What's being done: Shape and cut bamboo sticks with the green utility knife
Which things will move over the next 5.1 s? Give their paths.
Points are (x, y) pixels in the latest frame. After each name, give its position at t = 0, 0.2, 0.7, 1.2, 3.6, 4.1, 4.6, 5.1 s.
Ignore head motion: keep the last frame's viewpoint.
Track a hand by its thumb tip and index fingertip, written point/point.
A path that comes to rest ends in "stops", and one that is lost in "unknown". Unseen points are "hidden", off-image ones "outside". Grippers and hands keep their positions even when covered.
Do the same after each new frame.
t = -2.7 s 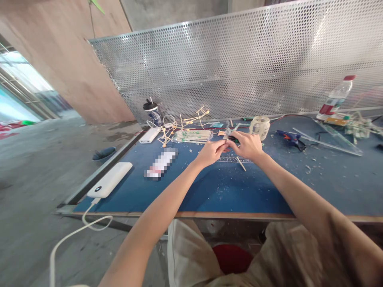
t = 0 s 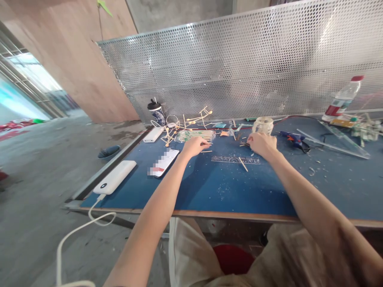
short bamboo stick pieces: (208, 146) (210, 149) (212, 137) (218, 136) (247, 169) (244, 167) (244, 169) (236, 155)
left hand: (210, 146)/(209, 146) (210, 151)/(209, 149) (217, 137)/(218, 139) (226, 141)/(224, 139) (261, 182)/(263, 185) (256, 185)/(256, 184) (255, 184)/(256, 184) (240, 145)/(250, 151)
right hand: (245, 140)/(250, 140) (241, 142)/(243, 142) (235, 138)/(239, 139) (235, 149)/(240, 146) (232, 184)/(262, 183) (231, 195)/(253, 183) unknown

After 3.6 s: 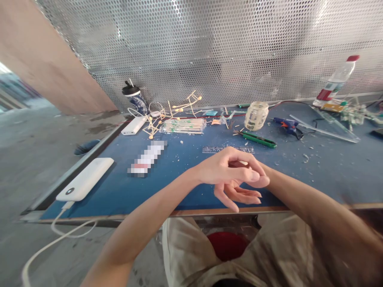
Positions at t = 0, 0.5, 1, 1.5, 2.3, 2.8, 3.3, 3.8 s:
short bamboo stick pieces: (244, 163) (240, 160) (240, 163) (230, 146) (216, 133) stops
left hand: (261, 178)/(262, 180) (254, 181)/(254, 179) (253, 180)/(254, 179) (235, 134)/(247, 142) (221, 128)/(221, 128) (221, 130)/(222, 127) (222, 130)/(224, 130) (222, 133)/(222, 130)
right hand: (226, 179)/(258, 176) (225, 191)/(248, 176) unknown

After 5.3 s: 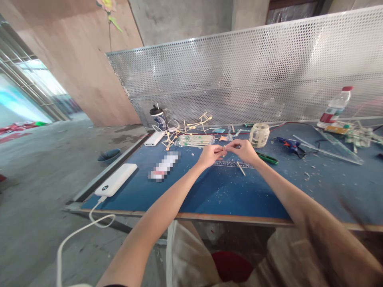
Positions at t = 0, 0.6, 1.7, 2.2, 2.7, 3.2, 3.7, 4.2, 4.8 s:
blue hot glue gun: (291, 145) (291, 145) (291, 143) (292, 140) (305, 128) (297, 129) (291, 133) (260, 129) (242, 144)
left hand: (229, 153)/(226, 152) (221, 153)/(221, 149) (222, 153)/(221, 152) (222, 154)/(222, 152) (222, 154)/(222, 153) (222, 154)/(222, 153) (222, 154)/(221, 154) (227, 145)/(227, 145) (233, 148)/(228, 153)
right hand: (226, 147)/(226, 148) (300, 113)/(303, 116) (292, 142)/(299, 141) (289, 138)/(294, 134) (295, 128)/(294, 127) (286, 132)/(286, 132) (280, 136)/(280, 136) (249, 136)/(253, 141) (233, 149)/(234, 154)

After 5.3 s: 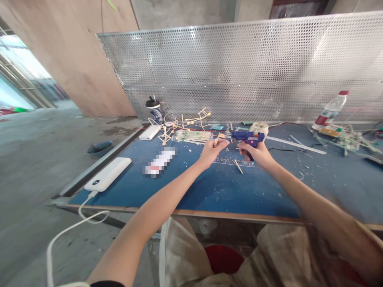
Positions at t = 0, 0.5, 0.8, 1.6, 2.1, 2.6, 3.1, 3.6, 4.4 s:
short bamboo stick pieces: (216, 141) (201, 135) (209, 138) (215, 141) (215, 143) (215, 143) (214, 144) (214, 143) (217, 146)
blue hot glue gun: (250, 137) (284, 130) (286, 132) (286, 134) (287, 133) (288, 133) (287, 133) (288, 132) (285, 130)
left hand: (228, 142)/(227, 144) (208, 136)/(203, 129) (214, 140)/(215, 136) (218, 145)/(219, 142) (218, 146)/(220, 144) (217, 145)/(219, 144) (217, 145)/(219, 145) (218, 146)/(219, 145) (224, 146)/(224, 147)
right hand: (239, 144)/(242, 150) (273, 133)/(276, 137) (280, 136)/(285, 135) (280, 138)/(286, 135) (280, 135)/(285, 134) (281, 137)/(287, 134) (281, 136)/(287, 134) (280, 136)/(285, 133) (275, 132)/(280, 130)

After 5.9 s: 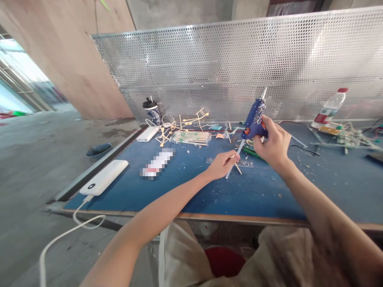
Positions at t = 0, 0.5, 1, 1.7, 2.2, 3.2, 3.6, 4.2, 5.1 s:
short bamboo stick pieces: (231, 157) (229, 154) (229, 155) (214, 147) stops
blue hot glue gun: (255, 120) (252, 122) (282, 118) (289, 131) (287, 132) (286, 132) (287, 130) (285, 132) (285, 132)
left hand: (240, 157)/(236, 164) (238, 154)/(233, 161) (238, 158)/(236, 158) (221, 150)/(219, 151) stops
right hand: (257, 135)/(257, 117) (255, 136)/(255, 118) (272, 127)/(272, 123) (280, 137)/(280, 138) (281, 137)/(282, 135) (276, 135)/(278, 135) (280, 133)/(283, 131) (275, 135)/(279, 133) (278, 132)/(280, 129)

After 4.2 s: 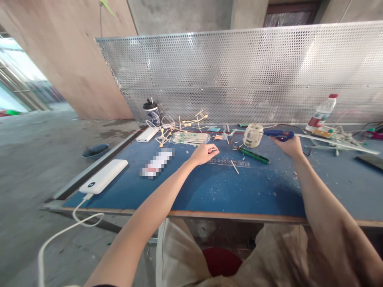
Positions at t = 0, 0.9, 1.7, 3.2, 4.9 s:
short bamboo stick pieces: (212, 149) (213, 149) (228, 175) (228, 170) (229, 162)
blue hot glue gun: (280, 135) (279, 134) (253, 151) (243, 148) (280, 123)
left hand: (218, 152)/(217, 153) (218, 152)/(217, 153) (242, 167)/(243, 165) (239, 163)/(239, 162) (240, 163)/(237, 172)
right hand: (271, 137)/(274, 135) (273, 134)/(276, 131) (243, 151)/(245, 150) (240, 152)/(241, 146) (271, 126)/(268, 133)

